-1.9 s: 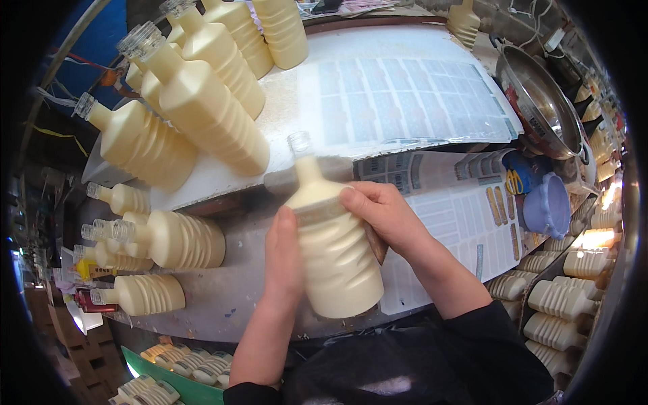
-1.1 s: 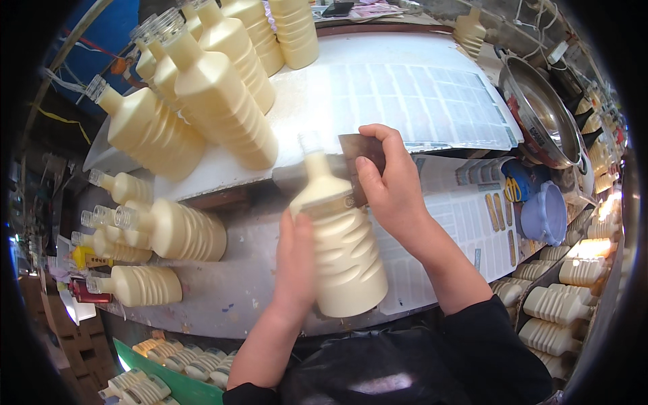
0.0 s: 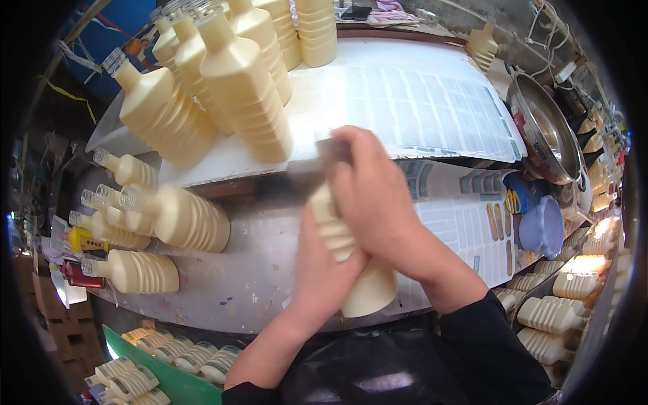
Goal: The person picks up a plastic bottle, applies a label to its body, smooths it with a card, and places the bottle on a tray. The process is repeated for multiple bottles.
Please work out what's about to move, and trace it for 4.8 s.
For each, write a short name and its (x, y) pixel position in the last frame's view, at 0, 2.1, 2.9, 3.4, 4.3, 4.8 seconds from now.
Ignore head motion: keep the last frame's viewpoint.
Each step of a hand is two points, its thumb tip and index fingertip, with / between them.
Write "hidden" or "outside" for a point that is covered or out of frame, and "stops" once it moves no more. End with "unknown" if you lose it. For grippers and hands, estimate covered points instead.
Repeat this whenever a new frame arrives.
brown smoothing card: (331, 154) (381, 170) (432, 285) (441, 247) (436, 299) (429, 333)
wide gray-green label with gold crest: hidden hidden hidden (453, 185) (436, 258) (421, 296)
left hand: (374, 241)/(331, 196) (339, 248)/(290, 201) (322, 264)/(287, 222) (320, 269)/(288, 230) (334, 288)/(310, 262) (418, 313)/(419, 305)
right hand: (348, 164)/(344, 133) (390, 173)/(392, 145) (433, 249)/(432, 234) (452, 219)/(448, 210) (428, 307)/(434, 285) (427, 298)/(417, 290)

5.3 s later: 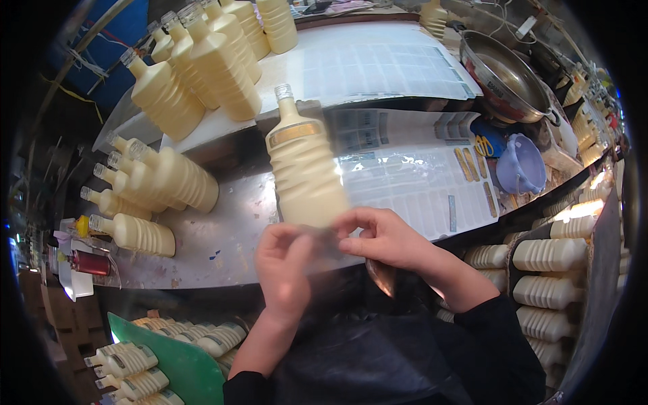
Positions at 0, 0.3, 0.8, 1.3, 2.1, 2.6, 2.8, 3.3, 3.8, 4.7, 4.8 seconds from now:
brown smoothing card: (381, 275) (371, 252) (368, 255) (370, 251) (369, 250) (370, 251) (369, 251) (374, 245) (364, 279) (376, 247) (371, 246)
wide gray-green label with gold crest: (322, 241) (316, 217) (319, 221) (320, 223) (319, 222) (320, 220) (320, 221) (316, 222) (302, 225) (321, 217) (321, 217)
left hand: (308, 236)/(302, 227) (293, 228)/(288, 227) (297, 218)/(279, 204) (304, 218)/(280, 202) (300, 217)/(281, 200) (297, 222)/(282, 199) (299, 221)/(281, 198) (317, 242)/(277, 207) (301, 235)/(277, 208) (305, 227)/(283, 204) (297, 221)/(283, 203)
right hand: (342, 247)/(334, 223) (337, 216)/(339, 221) (340, 215)/(348, 218) (339, 210)/(339, 195) (339, 209)/(336, 197) (341, 211)/(338, 188) (339, 213)/(338, 189) (353, 207)/(341, 194) (356, 232)/(338, 199) (351, 204)/(344, 190) (346, 204)/(340, 191)

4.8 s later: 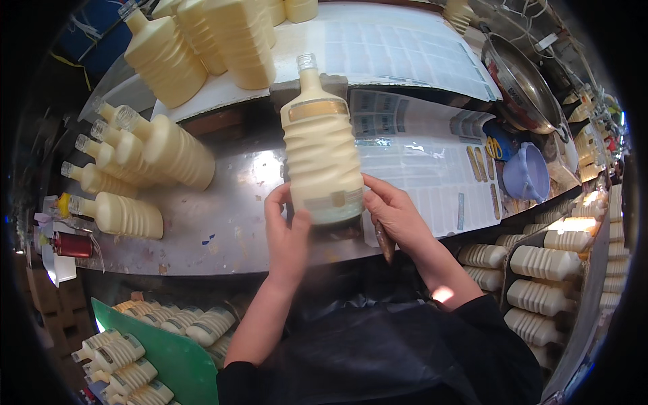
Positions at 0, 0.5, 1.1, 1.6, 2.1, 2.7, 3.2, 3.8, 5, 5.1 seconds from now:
brown smoothing card: (384, 239) (375, 241) (358, 179) (359, 184) (349, 185) (357, 210) (369, 211) (367, 213) (348, 206) (348, 207)
wide gray-green label with gold crest: (333, 205) (331, 206) (328, 209) (322, 208) (330, 209) (349, 200) (344, 204) (330, 207) (342, 194) (342, 198)
left hand: (308, 208)/(290, 186) (301, 201)/(290, 183) (304, 200)/(282, 183) (306, 210)/(287, 182) (344, 220)/(304, 183) (342, 217)/(312, 181) (341, 222)/(303, 184) (298, 199)/(287, 182) (294, 194)/(300, 181) (290, 195)/(302, 181)
right hand: (362, 192)/(353, 177) (359, 193)/(351, 177) (361, 181)/(369, 155) (368, 183)/(374, 155) (360, 195)/(363, 165) (369, 217)/(368, 192) (376, 209)/(375, 188) (371, 210)/(373, 188) (341, 250)/(326, 230) (332, 263)/(315, 246)

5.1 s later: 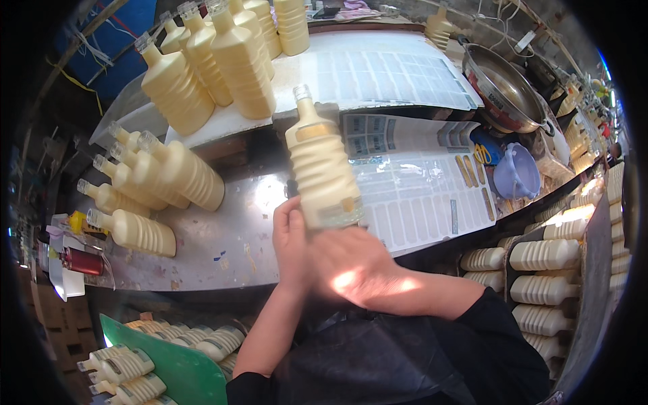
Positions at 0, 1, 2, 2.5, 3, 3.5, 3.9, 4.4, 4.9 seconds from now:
brown smoothing card: (344, 216) (350, 234) (372, 219) (310, 145) (357, 136) (349, 164) (342, 190) (331, 224) (362, 226)
wide gray-green label with gold crest: (340, 212) (322, 225) (331, 221) (331, 222) (333, 225) (334, 224) (333, 219) (322, 220) (321, 223)
left hand: (293, 211)/(303, 199) (301, 215)/(290, 204) (300, 215)/(295, 206) (288, 145)/(281, 148) (287, 147)/(287, 148) (284, 184)/(291, 179) (281, 204)/(290, 191) (288, 222)/(291, 205) (316, 234)/(287, 208)
right hand: (334, 269)/(317, 253) (359, 225)/(365, 209) (378, 202)/(379, 191) (321, 141)/(321, 129) (362, 132)/(360, 122) (338, 190)/(321, 167) (310, 266)/(304, 246) (337, 229)/(340, 214) (370, 212)/(374, 206)

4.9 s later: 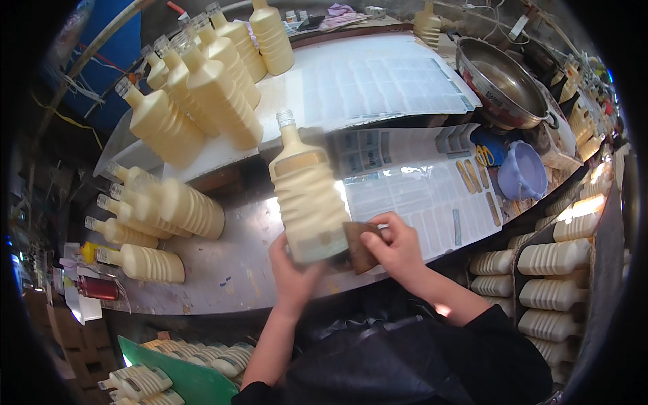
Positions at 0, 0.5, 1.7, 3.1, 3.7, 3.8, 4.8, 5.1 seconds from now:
brown smoothing card: (360, 246) (393, 227) (435, 283) (352, 203) (364, 195) (361, 196) (363, 201) (365, 200)
narrow gray-green label strip: (457, 227) (457, 227) (403, 235) (305, 178) (305, 178) (304, 178) (308, 177) (319, 175)
left hand: (316, 256)/(286, 232) (315, 250)/(307, 233) (405, 246)/(406, 227) (271, 173)/(272, 171) (274, 178)/(271, 171) (272, 178)/(270, 172) (289, 191)/(277, 174) (312, 193)/(286, 176)
right hand: (368, 232)/(372, 225) (397, 210)/(386, 205) (420, 242)/(406, 234) (327, 168)/(332, 170) (333, 155)/(333, 156) (332, 154)/(332, 156) stops

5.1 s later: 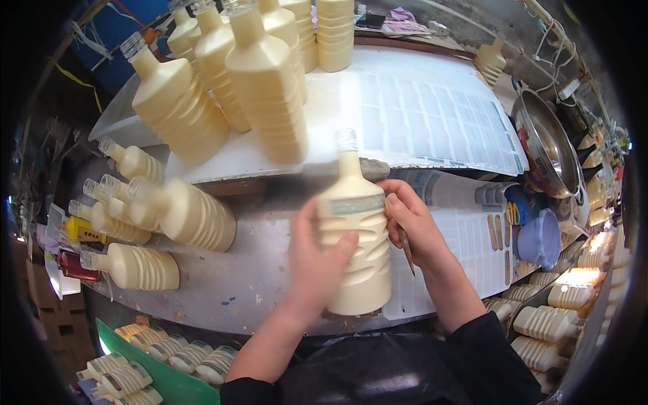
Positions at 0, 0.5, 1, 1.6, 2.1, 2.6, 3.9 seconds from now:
brown smoothing card: (407, 251) (409, 252) (402, 255) (409, 253) (399, 266) (389, 261) (407, 228)
narrow gray-green label strip: (356, 205) (359, 206) (354, 208) (357, 207) (339, 209) stops
left hand: (354, 234)/(321, 201) (353, 235)/(322, 202) (344, 235)/(322, 201) (343, 235)/(318, 200) (319, 232)/(308, 201) (306, 205)/(307, 194) (307, 205)/(305, 193)
right hand: (387, 195)/(374, 192) (392, 193)/(379, 192) (378, 199)/(376, 193) (390, 198)/(378, 194) (382, 208)/(369, 193) (363, 203)/(369, 195) (405, 180)/(389, 187)

